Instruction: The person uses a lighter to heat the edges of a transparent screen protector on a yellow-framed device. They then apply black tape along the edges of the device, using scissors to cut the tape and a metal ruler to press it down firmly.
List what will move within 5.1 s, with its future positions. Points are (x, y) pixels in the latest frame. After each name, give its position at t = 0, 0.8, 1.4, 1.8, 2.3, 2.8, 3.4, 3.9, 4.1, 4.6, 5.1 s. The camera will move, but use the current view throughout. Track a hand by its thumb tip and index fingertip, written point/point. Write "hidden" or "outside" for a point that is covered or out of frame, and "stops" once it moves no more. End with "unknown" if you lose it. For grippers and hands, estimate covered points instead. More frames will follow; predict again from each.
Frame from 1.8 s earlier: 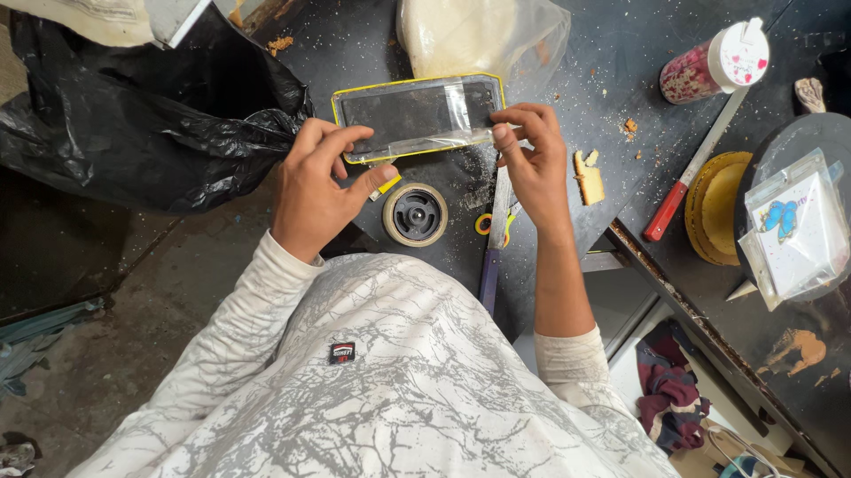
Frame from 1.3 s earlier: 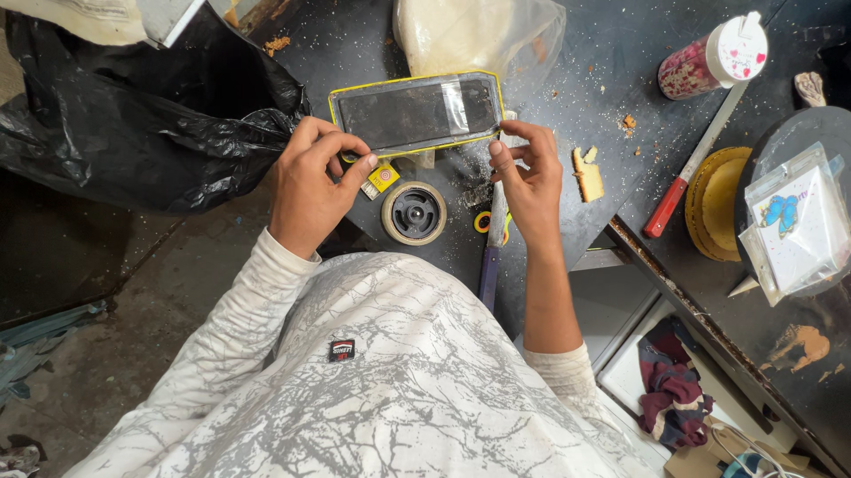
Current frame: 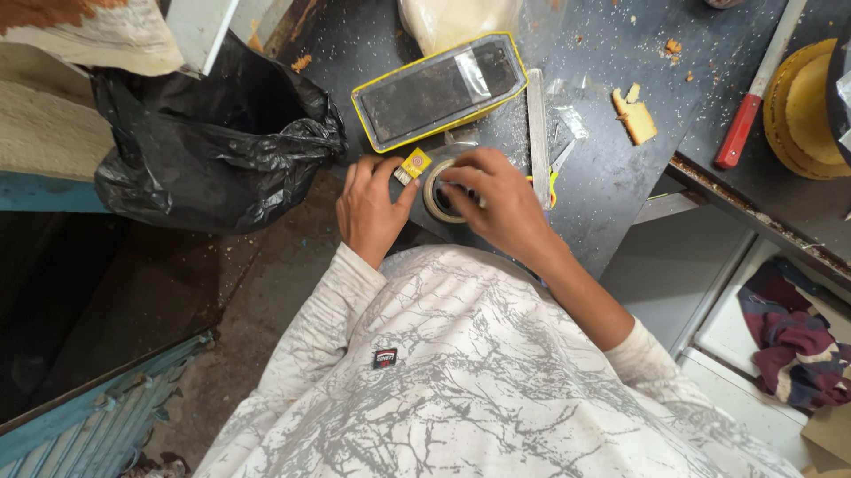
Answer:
small yellow matchbox: (412, 166) (434, 208) (427, 205) (423, 198) (424, 181) (425, 170) (338, 149) (337, 138) (335, 106) (331, 142) (340, 145)
matchstick: hidden hidden hidden (452, 173) (469, 165) (470, 157) (407, 153) (397, 156) stops
left hand: (416, 181)/(398, 159) (432, 232)/(434, 201) (423, 205)/(428, 190) (409, 187)/(442, 172) (410, 183)/(431, 158) (423, 174)/(419, 155) (341, 157)/(332, 141) (330, 145)/(327, 128) (331, 108)/(327, 96) (332, 143)/(326, 134) (346, 162)/(322, 134)
right hand: (445, 194)/(444, 176) (423, 220)/(419, 207) (426, 194)/(427, 185) (463, 164)/(457, 162) (483, 157)/(479, 156) (491, 164)/(491, 157) (414, 146)/(416, 141) (402, 149)/(406, 144) stops

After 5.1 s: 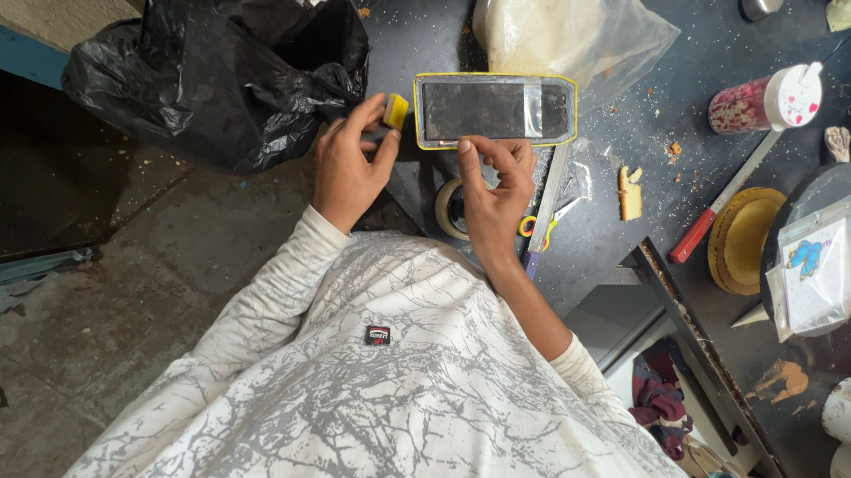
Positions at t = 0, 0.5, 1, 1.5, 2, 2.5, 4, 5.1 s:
yellow-framed device with dark screen: (495, 110) (495, 110) (495, 110) (495, 110) (493, 110) (493, 112) (503, 147) (503, 129)
small yellow matchbox: (395, 112) (405, 93) stops
matchstick: (451, 142) (457, 145) (464, 146) (463, 145) (475, 150) (481, 151) (483, 188) (503, 182)
left hand: (394, 131)/(382, 92) (423, 160)/(416, 84) (445, 155)/(418, 67) (441, 155)/(428, 48) (454, 161)/(439, 47) (461, 160)/(453, 50) (454, 186)/(487, 110) (477, 167)/(507, 82)
right hand: (460, 146)/(465, 141) (467, 153)/(472, 146) (473, 153)/(479, 146) (475, 154)/(479, 147) (489, 155)/(485, 157) (494, 159)/(492, 161) (500, 191)/(495, 191) (520, 187)/(511, 190)

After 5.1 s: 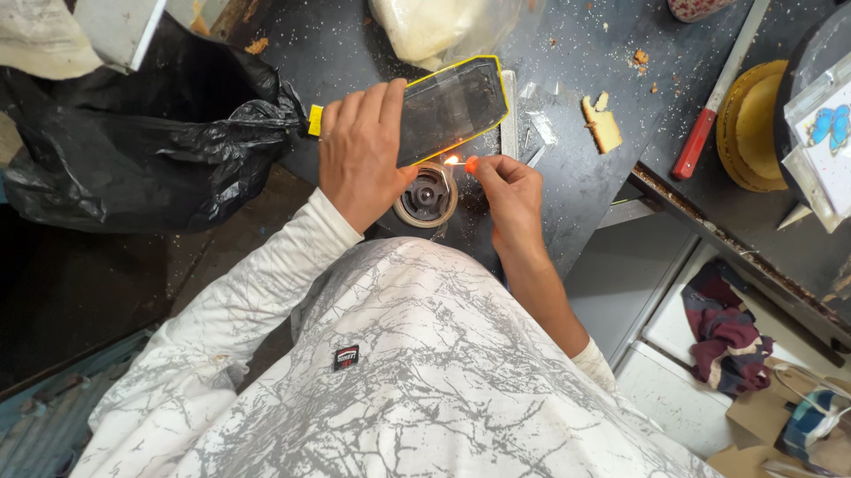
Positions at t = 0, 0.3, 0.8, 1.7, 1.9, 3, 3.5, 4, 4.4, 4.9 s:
yellow-framed device with dark screen: (428, 117) (435, 121) (438, 125) stops
matchstick: (459, 163) (457, 161) (459, 162) (462, 163) (461, 161) (458, 164) (466, 158) (476, 156) (478, 157) (487, 155)
left hand: (416, 163)/(400, 76) (416, 173)/(405, 90) (416, 177)/(408, 96) (432, 157)/(418, 88) (432, 163)/(420, 86) stops
right hand: (477, 162)/(471, 167) (474, 159)/(467, 163) (473, 160)/(467, 165) (477, 161)/(468, 169) (476, 162)/(467, 169) (471, 162)/(464, 171) (481, 156)/(473, 167) (490, 153)/(486, 165) (494, 152)/(488, 165) (505, 148)/(496, 163)

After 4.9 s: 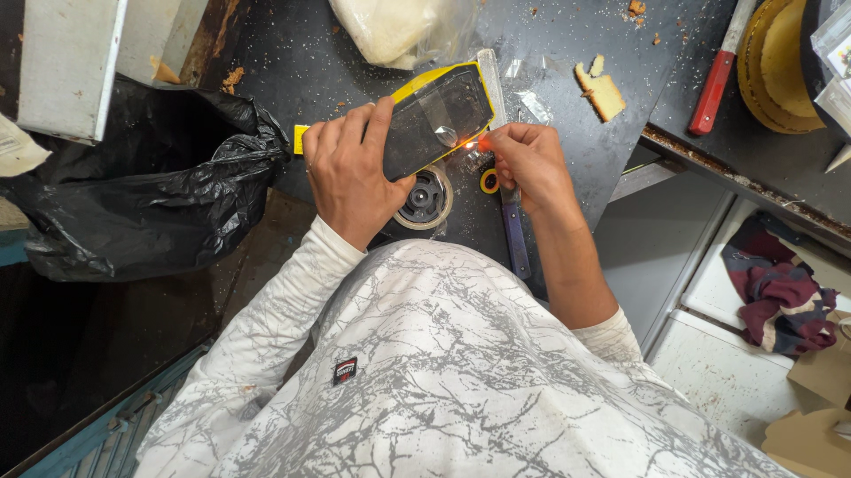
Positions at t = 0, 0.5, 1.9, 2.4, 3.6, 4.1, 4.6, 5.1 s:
yellow-framed device with dark screen: (419, 125) (418, 126) (408, 115) (405, 110) (406, 110) (405, 110) (399, 102) (404, 100)
matchstick: (473, 143) (468, 146) (457, 135) (451, 136) (440, 139) (435, 144) (460, 147) hidden
left hand: (412, 166)/(387, 96) (410, 168)/(386, 99) (402, 164)/(374, 87) (404, 151)/(371, 78) (407, 150)/(371, 77) (408, 149)/(370, 75) (403, 148)/(366, 75) (406, 145)/(373, 67)
right hand: (490, 133)/(484, 149) (483, 140)/(477, 154) (464, 139)/(463, 140) (455, 141)/(454, 139) (447, 146)/(447, 145) (437, 153)/(438, 152) (489, 137)/(498, 109) (429, 146)/(455, 18)

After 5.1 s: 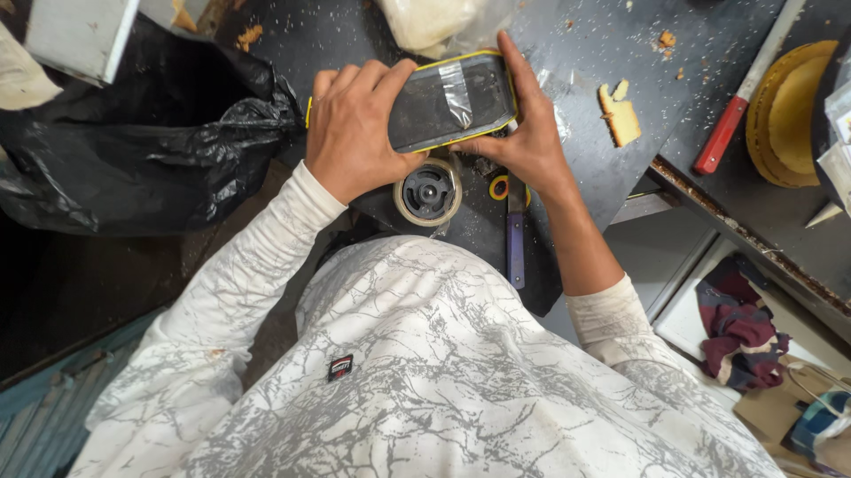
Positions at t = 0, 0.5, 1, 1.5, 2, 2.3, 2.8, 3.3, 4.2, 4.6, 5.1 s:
yellow-framed device with dark screen: (433, 105) (430, 105) (433, 105) (434, 103) (432, 105) (430, 108) (429, 109) (426, 110) (417, 117) (416, 119) (422, 114)
left hand: (426, 151)/(410, 66) (428, 151)/(407, 62) (431, 151)/(412, 62) (429, 149)/(413, 55) (429, 150)/(418, 54) (428, 152)/(416, 59) (425, 153)/(414, 62) (426, 152)/(410, 66) (426, 156)/(401, 63) (430, 168)/(402, 61) (424, 161)/(400, 73)
right hand: (448, 156)/(501, 33) (441, 147)/(490, 47) (442, 148)/(491, 48) (450, 153)/(505, 41) (444, 154)/(512, 50) (441, 154)/(512, 56) (498, 131)/(538, 84) (544, 139)/(532, 126) (506, 151)/(546, 122) (507, 152)/(545, 120) (524, 149)/(556, 124)

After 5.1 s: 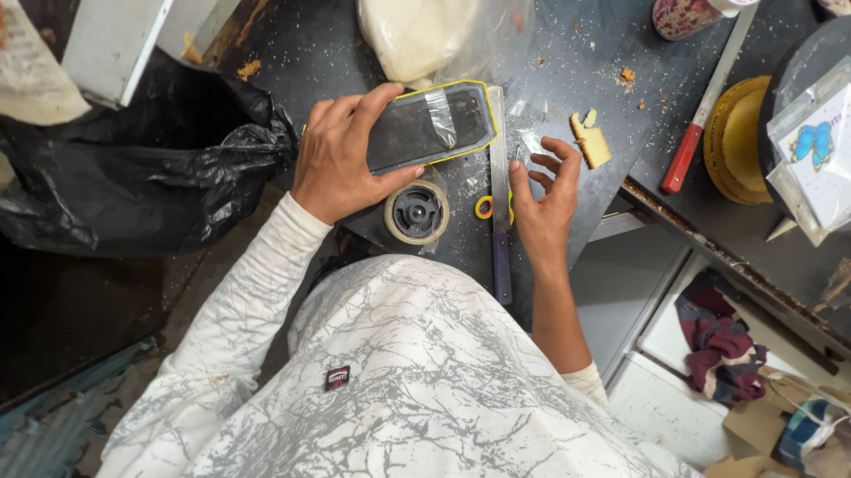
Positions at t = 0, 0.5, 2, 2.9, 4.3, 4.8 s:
yellow-framed device with dark screen: (416, 129) (424, 128) (425, 168) (410, 126) stops
left hand: (417, 174)/(396, 89) (420, 191)/(390, 87) (408, 211)/(366, 137) (410, 171)/(345, 82) (405, 173)/(348, 106) (404, 170)/(339, 108)
right hand: (513, 165)/(543, 143) (510, 156)/(538, 132) (454, 206)/(450, 121) (436, 169)/(445, 72) (477, 164)/(483, 81) (494, 178)/(493, 167)

